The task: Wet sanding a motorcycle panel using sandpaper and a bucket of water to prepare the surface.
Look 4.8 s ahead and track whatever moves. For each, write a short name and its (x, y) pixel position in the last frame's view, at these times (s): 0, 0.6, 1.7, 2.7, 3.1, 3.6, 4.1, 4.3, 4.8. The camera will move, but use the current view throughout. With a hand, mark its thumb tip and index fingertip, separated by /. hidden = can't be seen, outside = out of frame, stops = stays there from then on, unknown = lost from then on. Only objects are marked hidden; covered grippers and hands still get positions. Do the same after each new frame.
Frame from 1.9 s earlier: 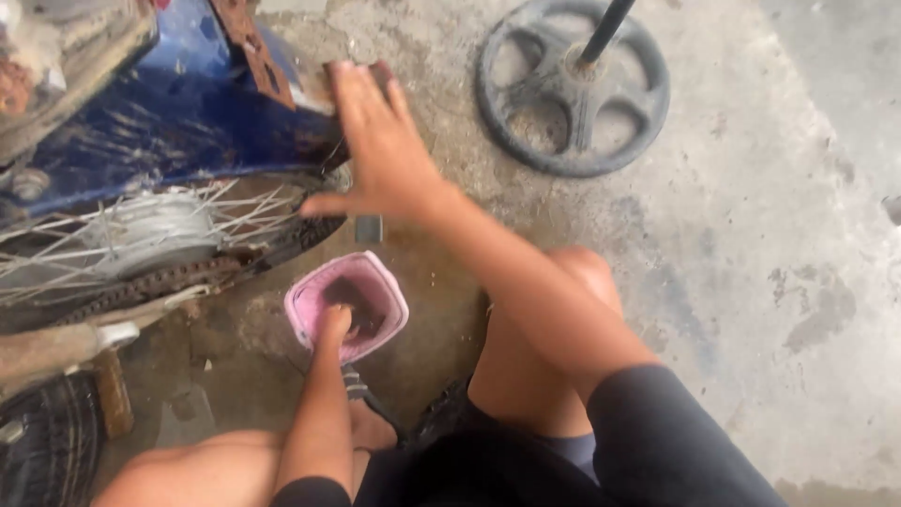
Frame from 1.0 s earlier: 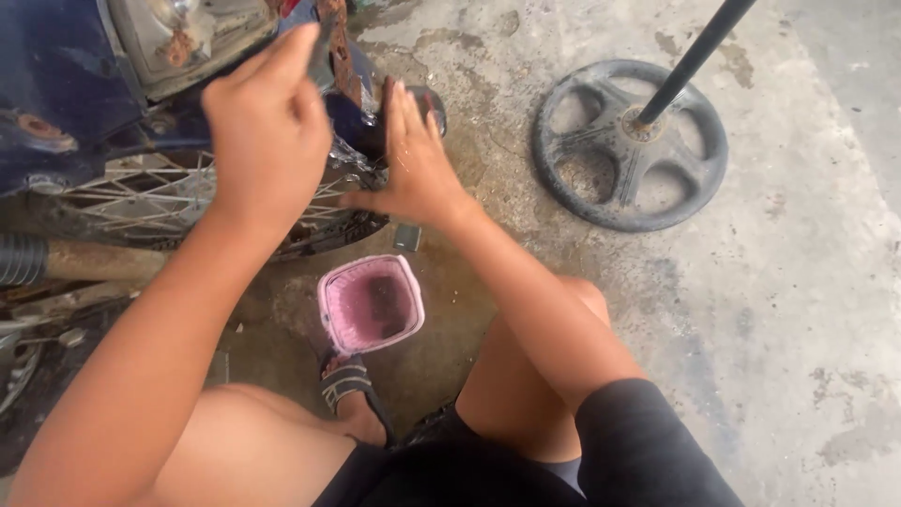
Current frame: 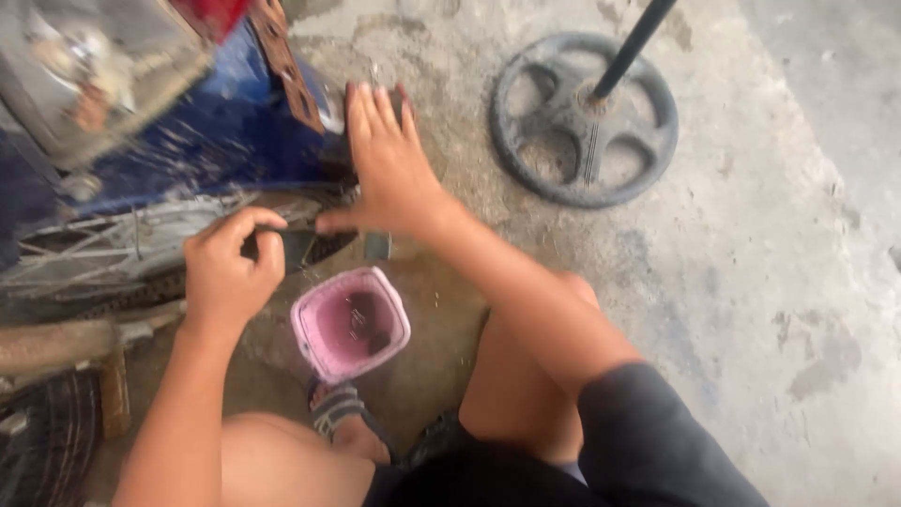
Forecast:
reddish-brown sandpaper sheet: (376, 103) (382, 110) (373, 100) (367, 101) (367, 101) (377, 109) (382, 99) (381, 102) (434, 60)
dark gray-green sandpaper sheet: (286, 245) (283, 215) (290, 183) (291, 182) (291, 187) (288, 187) (297, 182) (289, 184) (281, 189)
left hand: (258, 235)/(281, 225) (251, 205)/(279, 202) (247, 189)/(261, 176) (250, 190)/(255, 176) (249, 195)/(256, 182) (248, 194)/(253, 182) (256, 189)/(262, 176) (248, 195)/(251, 178) (245, 199)/(248, 184)
right hand: (319, 232)/(353, 86) (362, 211)/(355, 98) (352, 195)/(352, 84) (333, 253)/(335, 90) (329, 251)/(336, 89) (303, 274)/(343, 99) (317, 242)/(352, 86) (318, 252)/(352, 94) (381, 81)/(402, 27)

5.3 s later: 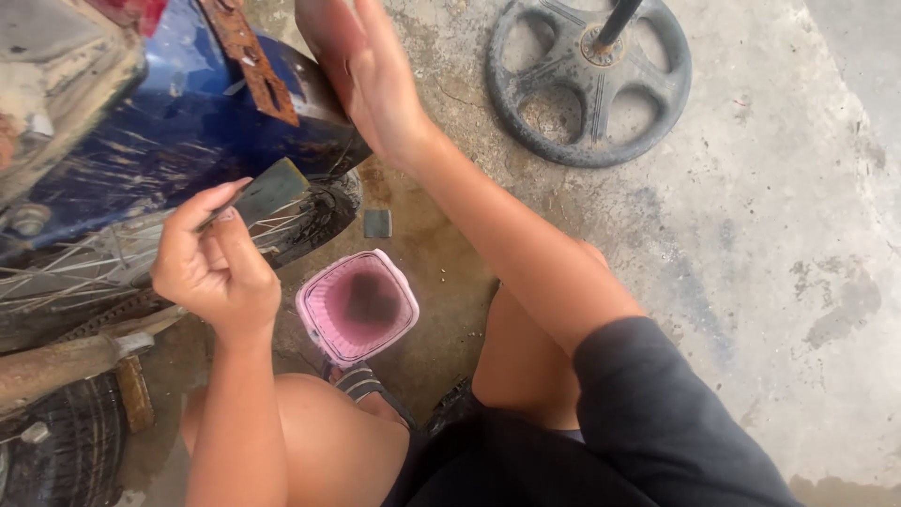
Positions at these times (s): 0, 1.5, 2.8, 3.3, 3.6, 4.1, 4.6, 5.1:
reddish-brown sandpaper sheet: (327, 35) (379, 12) (348, 83) (324, 48) (330, 53) (333, 59) (344, 74) (321, 60)
dark gray-green sandpaper sheet: (263, 194) (335, 157) (290, 232) (254, 240) (271, 207) (278, 188) (277, 182) (267, 170)
left hand: (221, 213)/(227, 191) (303, 160)/(312, 145) (255, 225)/(272, 212) (206, 243)/(214, 226) (228, 212)/(236, 195) (239, 191)/(246, 177) (239, 185)/(243, 171) (236, 176)/(237, 160)
right hand: outside outside (305, 169)/(319, 59) (281, 187)/(287, 21) (321, 184)/(291, 22) (306, 230)/(301, 32) (323, 247)/(319, 66) (308, 233)/(294, 36)

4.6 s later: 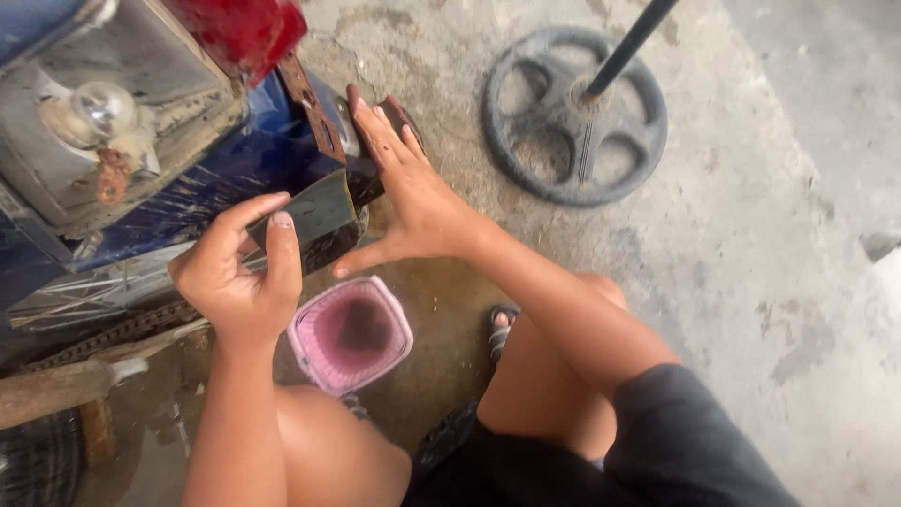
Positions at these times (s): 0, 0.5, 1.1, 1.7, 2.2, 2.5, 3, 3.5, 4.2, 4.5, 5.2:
reddish-brown sandpaper sheet: (380, 118) (364, 106) (371, 114) (386, 126) (372, 103) (380, 107) (371, 94) (379, 119) (360, 96) (370, 105) (367, 97)
dark gray-green sandpaper sheet: (310, 213) (305, 202) (310, 202) (311, 200) (312, 202) (317, 200) (318, 197) (319, 203) (309, 198) (319, 201) (316, 194)
left hand: (274, 214)/(278, 200) (275, 206)/(277, 190) (279, 205)/(281, 186) (276, 205)/(279, 190) (277, 207)/(278, 193) (281, 204)/(282, 189) (280, 203)/(281, 188) (285, 206)/(289, 190) (276, 203)/(283, 184) (286, 204)/(292, 187) (288, 198)/(284, 182)
right hand: (341, 276)/(357, 109) (333, 262)/(339, 81) (326, 277)/(343, 95) (338, 278)/(361, 114) (317, 248)/(345, 82) (321, 253)/(350, 89) (315, 226)/(339, 74) (334, 272)/(350, 96) (324, 230)/(329, 74) (321, 248)/(338, 81) (310, 246)/(336, 72)

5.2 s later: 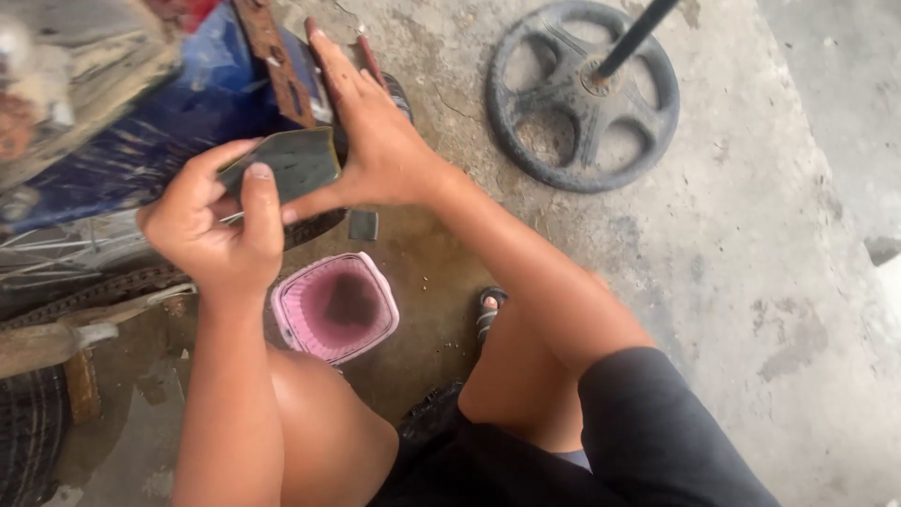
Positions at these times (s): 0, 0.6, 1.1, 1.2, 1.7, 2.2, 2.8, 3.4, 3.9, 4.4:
reddish-brown sandpaper sheet: (349, 62) (365, 70) (369, 73) (379, 75) (366, 75) (370, 92) (372, 100) (481, 64) (468, 67) (418, 64)
dark gray-green sandpaper sheet: (287, 165) (290, 159) (291, 160) (295, 159) (296, 164) (293, 168) (297, 168) (321, 252) (346, 309) (360, 307)
left hand: (256, 168)/(253, 150) (262, 163)/(260, 139) (262, 164)/(260, 141) (262, 162)/(263, 140) (262, 165)/(263, 146) (261, 168)/(261, 146) (267, 169)/(268, 148) (312, 251)/(322, 235) (338, 308)/(335, 296) (349, 302)/(360, 293)
right hand: (286, 220)/(315, 32) (296, 230)/(332, 40) (299, 228)/(331, 39) (308, 244)/(342, 42) (292, 209)/(330, 37) (321, 242)/(338, 68) (331, 221)/(338, 72) (482, 68)/(454, 30) (481, 53)/(450, 46) (430, 60)/(388, 43)

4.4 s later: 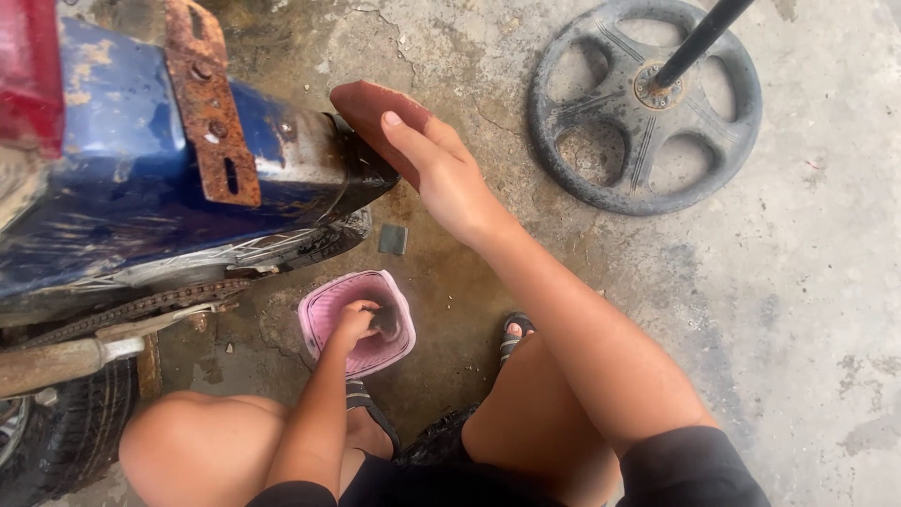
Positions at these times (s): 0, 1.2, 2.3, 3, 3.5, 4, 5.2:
reddish-brown sandpaper sheet: (377, 121) (341, 150) (302, 141) (333, 159) (352, 125) (336, 111) (338, 130)
dark gray-green sandpaper sheet: (380, 321) hidden (198, 274) (193, 267) (213, 255) (205, 251) (217, 248)
left hand: (370, 316)/(381, 308) (241, 145)/(250, 128) (167, 264)/(184, 256) (162, 256)/(175, 241) (174, 254)/(184, 235) (161, 247)/(179, 232) (173, 246)/(187, 229)
right hand: (384, 119)/(347, 99) (279, 259)/(289, 118) (260, 251)/(269, 102) (299, 274)/(303, 148) (299, 288)/(316, 119) (286, 260)/(301, 98) (276, 293)/(308, 114)

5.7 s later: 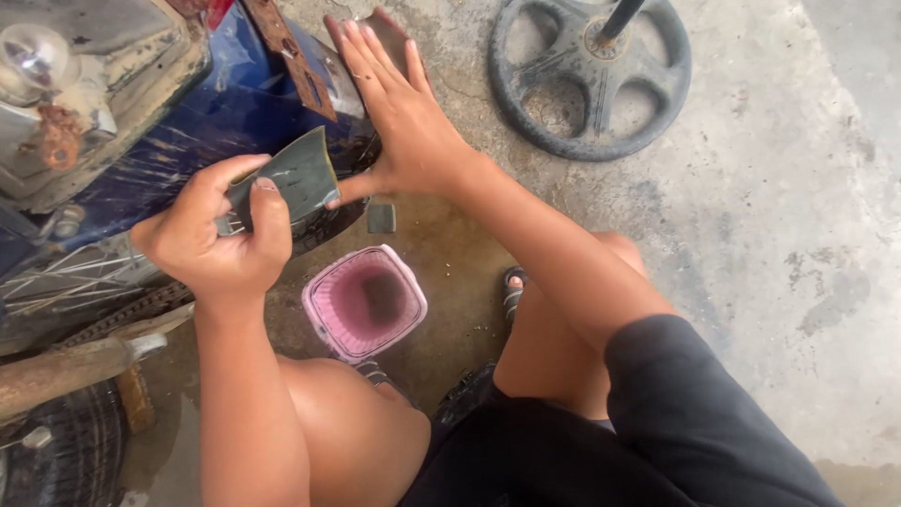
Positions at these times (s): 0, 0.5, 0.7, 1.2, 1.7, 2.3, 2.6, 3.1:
reddish-brown sandpaper sheet: (370, 45) (381, 50) (377, 42) (369, 44) (377, 42) (387, 60) (390, 51) (396, 78)
right hand: (327, 213)/(342, 36) (325, 214)/(350, 39) (331, 208)/(349, 37) (325, 195)/(337, 33) (328, 199)/(340, 31) (336, 229)/(361, 57) (342, 211)/(360, 44) (328, 243)/(360, 62)

